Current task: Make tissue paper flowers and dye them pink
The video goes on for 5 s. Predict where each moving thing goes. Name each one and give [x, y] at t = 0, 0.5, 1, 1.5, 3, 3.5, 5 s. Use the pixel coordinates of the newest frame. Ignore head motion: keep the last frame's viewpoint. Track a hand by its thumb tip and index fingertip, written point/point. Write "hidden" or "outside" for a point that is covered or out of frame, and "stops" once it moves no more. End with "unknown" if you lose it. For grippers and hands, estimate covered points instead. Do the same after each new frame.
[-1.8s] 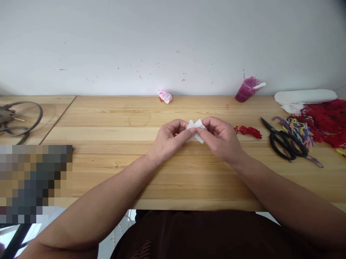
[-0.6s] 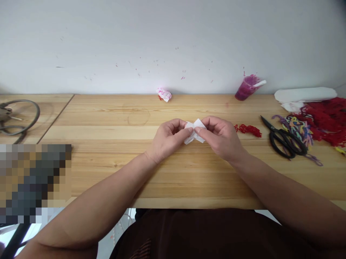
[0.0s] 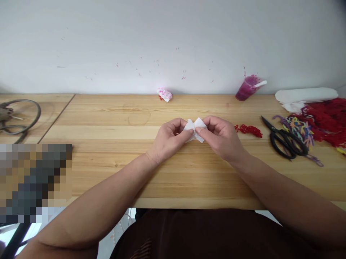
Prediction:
left hand: [197, 129]/[190, 132] [195, 128]/[188, 130] [197, 128]/[188, 130] [196, 130]/[189, 130] [193, 130]/[187, 132] [195, 128]/[189, 131] [191, 124]/[186, 130]
right hand: [195, 128]/[200, 132] [195, 129]/[199, 133] [195, 129]/[200, 132] [197, 128]/[200, 131] [196, 130]/[200, 132] [195, 129]/[201, 133] [189, 135]/[194, 133]

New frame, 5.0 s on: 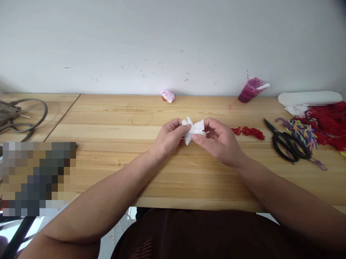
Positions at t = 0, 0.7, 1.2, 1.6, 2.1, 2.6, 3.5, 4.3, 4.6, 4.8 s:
white tissue paper flower: [194, 129] [199, 126] [202, 127] [201, 125] [200, 124] [196, 132] [195, 134] stops
left hand: [194, 125]/[188, 131] [198, 128]/[185, 109] [189, 114]/[191, 130] [206, 137]/[197, 129] [204, 132]/[198, 128] [200, 127]/[194, 135] [195, 124]/[195, 135] [196, 126]/[196, 136] [199, 129]/[198, 136] [199, 135]/[197, 136]
right hand: [192, 136]/[196, 134] [201, 120]/[202, 127] [205, 121]/[204, 123] [204, 118]/[202, 125] [203, 120]/[202, 126] [205, 125]/[207, 122] [200, 134]/[200, 133] [197, 133]/[200, 134] [199, 133]/[198, 132] [200, 133]/[194, 125]

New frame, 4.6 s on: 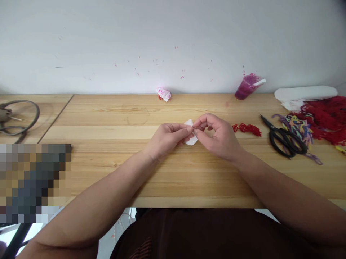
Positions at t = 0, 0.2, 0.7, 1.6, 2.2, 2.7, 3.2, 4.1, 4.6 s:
left hand: [196, 127]/[195, 134] [195, 133]/[194, 134] [196, 131]/[193, 135] [193, 134]/[197, 133] [193, 134]/[196, 132] [196, 132]/[196, 133] [196, 131]/[197, 132] [195, 130]/[196, 135] [194, 126]/[192, 130]
right hand: [195, 131]/[195, 130] [197, 131]/[190, 124] [197, 129]/[196, 129] stops

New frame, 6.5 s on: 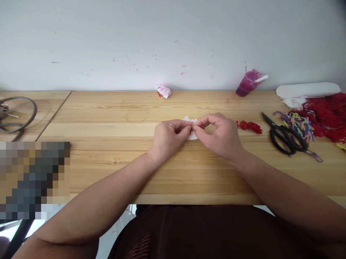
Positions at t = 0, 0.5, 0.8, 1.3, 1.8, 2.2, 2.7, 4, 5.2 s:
left hand: [191, 128]/[196, 127] [192, 125]/[192, 128] [192, 124]/[191, 127] [193, 125]/[193, 128] [193, 129]/[190, 132] [192, 126]/[191, 130] [193, 127]/[191, 130] [191, 129]/[189, 131] [191, 131]/[188, 132]

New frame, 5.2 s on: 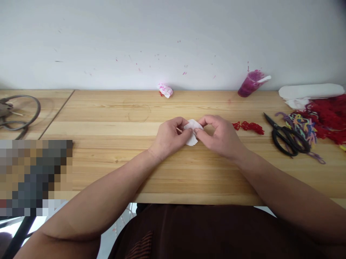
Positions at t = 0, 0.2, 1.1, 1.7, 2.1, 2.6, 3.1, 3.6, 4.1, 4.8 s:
left hand: [192, 131]/[189, 132] [192, 131]/[189, 132] [192, 131]/[190, 133] [191, 130]/[188, 131] [193, 130]/[188, 131] [191, 131]/[188, 132] [191, 131]/[194, 124] [191, 130]/[190, 126] [192, 130]/[188, 129] [196, 127]/[189, 129]

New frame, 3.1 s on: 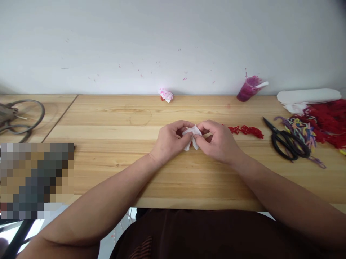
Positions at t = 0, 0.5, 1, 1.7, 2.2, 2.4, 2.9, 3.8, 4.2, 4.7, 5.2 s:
left hand: [191, 135]/[194, 128] [191, 134]/[191, 131] [192, 134]/[188, 133] [196, 131]/[189, 133] [194, 132]/[188, 136] [195, 129]/[188, 134] [195, 132]/[191, 137] [197, 130]/[192, 134] [194, 132]/[191, 131] [193, 131]/[194, 129] [194, 130]/[189, 132]
right hand: [196, 138]/[196, 137] [195, 133]/[196, 139] [195, 135]/[196, 137] [195, 134]/[197, 135] [195, 133]/[198, 134] [195, 133]/[198, 135] [196, 130]/[199, 133] [199, 126]/[202, 136] [195, 135]/[197, 132] [196, 131]/[199, 134] [195, 132]/[198, 136]

